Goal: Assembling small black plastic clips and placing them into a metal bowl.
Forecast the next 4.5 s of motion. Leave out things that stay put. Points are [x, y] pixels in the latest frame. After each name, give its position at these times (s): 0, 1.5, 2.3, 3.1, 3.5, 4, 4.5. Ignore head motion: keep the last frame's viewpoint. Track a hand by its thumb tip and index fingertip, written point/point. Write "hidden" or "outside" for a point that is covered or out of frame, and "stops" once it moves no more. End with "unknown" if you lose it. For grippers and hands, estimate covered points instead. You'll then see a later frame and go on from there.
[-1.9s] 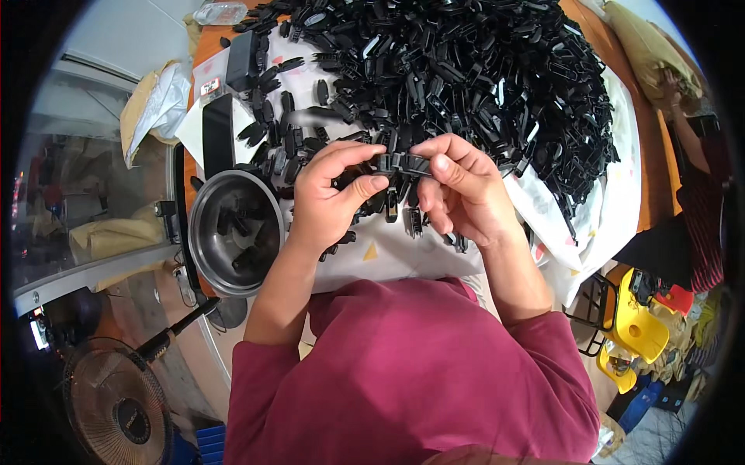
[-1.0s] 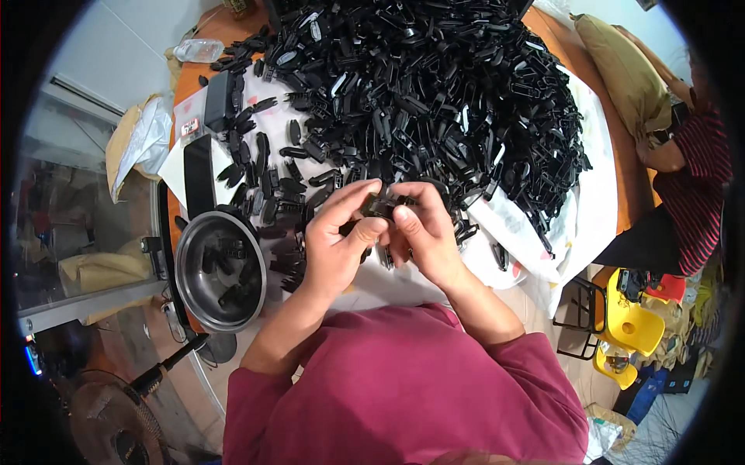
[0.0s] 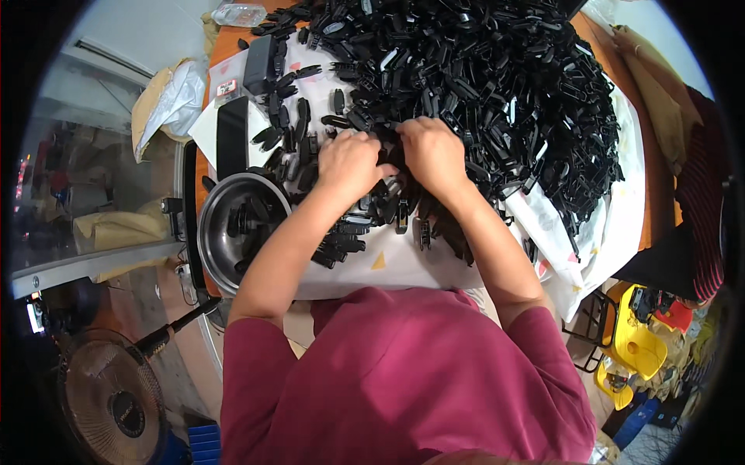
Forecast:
black plastic clip: hidden [380, 166] [425, 172] [410, 187] [295, 160] hidden hidden
left hand: [387, 164]/[374, 148] [358, 161]/[372, 145] [413, 182]/[411, 146] [412, 189]/[419, 171] [299, 136]/[304, 131] [329, 137]/[337, 133] [399, 168]/[399, 142]
right hand: [409, 138]/[403, 133] [418, 168]/[403, 155] [444, 191]/[450, 174] [430, 201]/[434, 175] [358, 143]/[358, 135] [394, 116]/[394, 92] [441, 163]/[437, 132]

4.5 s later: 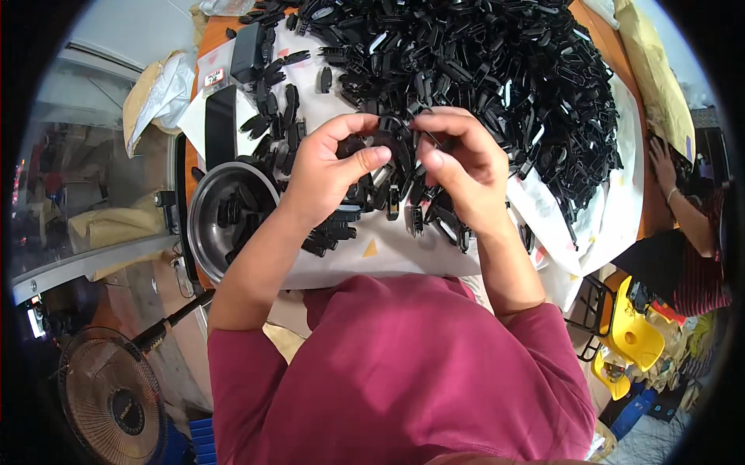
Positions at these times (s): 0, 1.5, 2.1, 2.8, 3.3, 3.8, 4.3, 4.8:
black plastic clip: [390, 139] [280, 130] [348, 171] hidden hidden hidden hidden hidden
black plastic clip: hidden hidden [390, 137] [419, 157] [403, 174] [334, 197] hidden hidden
left hand: [385, 152]/[384, 126] [299, 117]/[300, 116] [380, 119]/[398, 117] [414, 177]/[407, 148] [409, 180]/[412, 158] [306, 191]/[319, 176] [309, 156]/[307, 148] [320, 161]/[313, 145]
right hand: [427, 145]/[423, 113] [440, 108]/[451, 92] [430, 147]/[431, 122] [450, 172]/[444, 141] [417, 196]/[421, 161] [354, 201]/[359, 181] [445, 123]/[454, 114] [429, 156]/[434, 142]

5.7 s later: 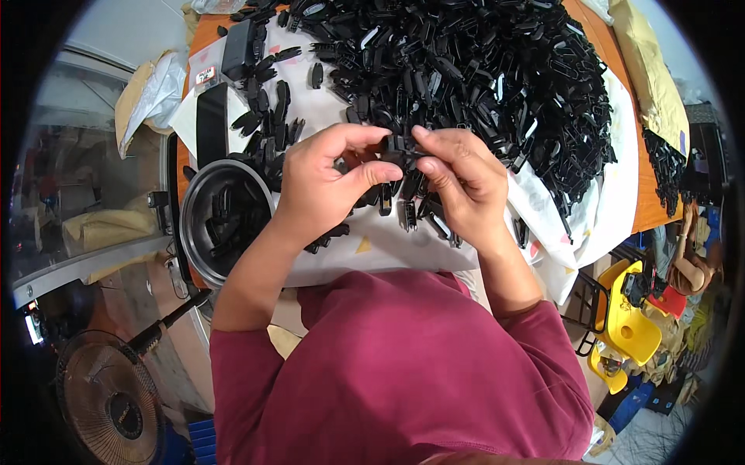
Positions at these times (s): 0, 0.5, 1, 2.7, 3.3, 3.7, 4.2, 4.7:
black plastic clip: [399, 151] [408, 171] [255, 136] hidden hidden hidden hidden hidden
black plastic clip: hidden hidden hidden [382, 167] [406, 149] [404, 155] [417, 172] [412, 203]
left hand: [395, 171]/[382, 137] [387, 167]/[397, 149] [275, 132]/[276, 128] [403, 175]/[403, 154] [403, 156]/[403, 139] [409, 161]/[401, 142] [408, 179]/[400, 155] [394, 202]/[405, 187]
right hand: [424, 161]/[419, 132] [406, 189]/[416, 156] [454, 132]/[461, 117] [449, 137]/[449, 123] [432, 170]/[433, 159] [437, 175]/[446, 161] [437, 188]/[435, 159] [405, 222]/[414, 202]

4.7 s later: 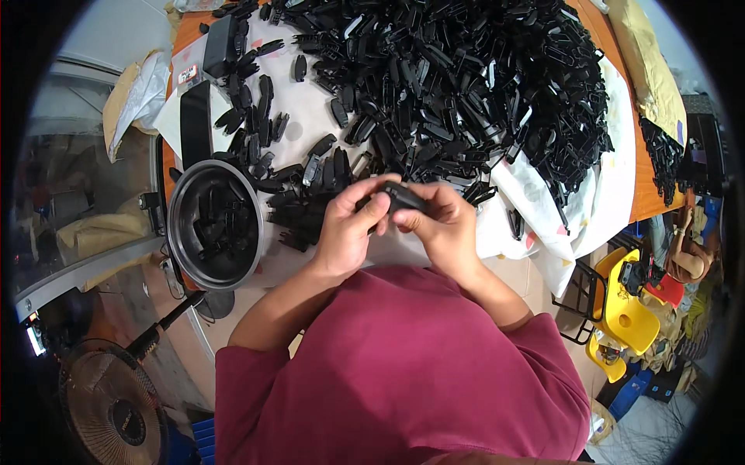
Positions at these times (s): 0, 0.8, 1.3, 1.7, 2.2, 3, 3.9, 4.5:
black plastic clip: hidden [343, 137] [390, 154] [385, 160] [224, 205] hidden hidden hidden
left hand: [384, 196]/[395, 179] [347, 146]/[343, 127] [383, 170]/[380, 140] [388, 164]/[398, 148] [243, 204]/[231, 189] [332, 160]/[330, 149] [369, 186]/[361, 158] [383, 193]/[379, 166]
right hand: [396, 216]/[405, 195] [402, 144]/[422, 140] [409, 168]/[415, 137] [404, 176]/[405, 148] [415, 184]/[415, 170] [413, 174]/[423, 164] [405, 180]/[401, 153] [400, 192]/[393, 170]

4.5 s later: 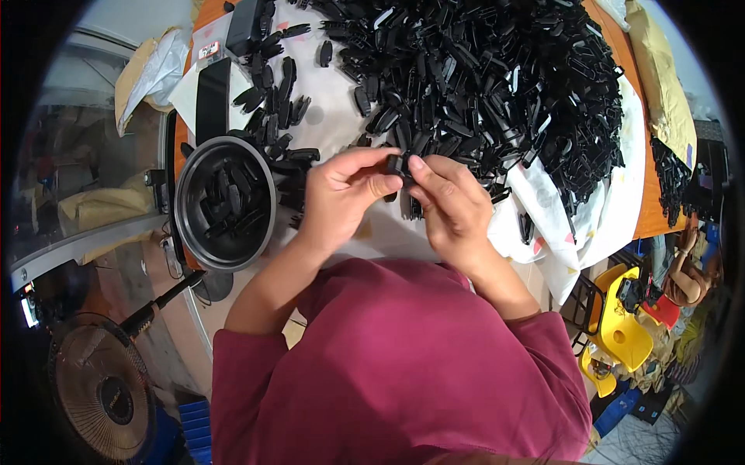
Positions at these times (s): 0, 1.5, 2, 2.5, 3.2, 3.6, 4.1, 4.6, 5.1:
black plastic clip: [399, 165] [361, 194] [360, 170] hidden hidden hidden hidden hidden hidden
black plastic clip: hidden [419, 151] [416, 167] [408, 164] [239, 170] hidden hidden hidden hidden
black plastic clip: hidden hidden hidden hidden hidden hidden [415, 166] [409, 171] [395, 189]
left hand: [401, 183]/[398, 157] [386, 158]/[400, 144] [412, 183]/[399, 156] [417, 177]/[413, 149] [248, 168]/[240, 152] [351, 162]/[342, 155] [397, 177]/[405, 142] [402, 183]/[400, 151] [376, 180]/[395, 173]
right hand: [417, 184]/[413, 161] [428, 158]/[432, 126] [438, 181]/[438, 152] [428, 189]/[428, 164] [479, 165]/[483, 154] [478, 161]/[482, 133] [441, 181]/[450, 149] [430, 190]/[428, 164] [400, 205]/[405, 188]

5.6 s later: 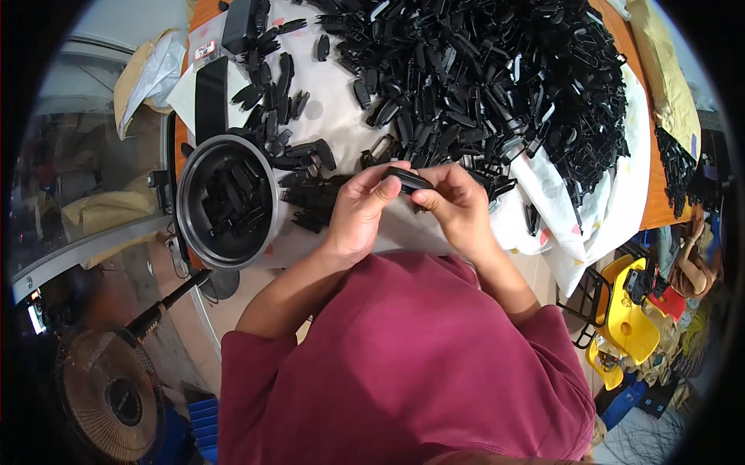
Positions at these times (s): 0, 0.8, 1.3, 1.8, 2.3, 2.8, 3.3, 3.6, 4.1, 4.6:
black plastic clip: hidden hidden [393, 157] [417, 164] [410, 167] [405, 177] [426, 176] [351, 123] hidden hidden
black plastic clip: hidden hidden hidden hidden hidden hidden hidden hidden [375, 111] [428, 141]
left hand: [384, 174]/[398, 167] [333, 151]/[316, 148] [383, 160]/[383, 147] [409, 179]/[403, 146] [406, 181]/[405, 152] [376, 173]/[398, 158] [401, 170]/[416, 155] [373, 109]/[371, 114] [376, 123]/[371, 113] [416, 154]/[414, 126]
right hand: [417, 195]/[421, 179] [449, 166]/[447, 150] [422, 164]/[427, 142] [444, 177]/[437, 148] [439, 189]/[428, 160] [414, 192]/[424, 162] [432, 187]/[433, 171] [468, 169]/[473, 155] [475, 162]/[478, 151] [446, 154]/[448, 126]

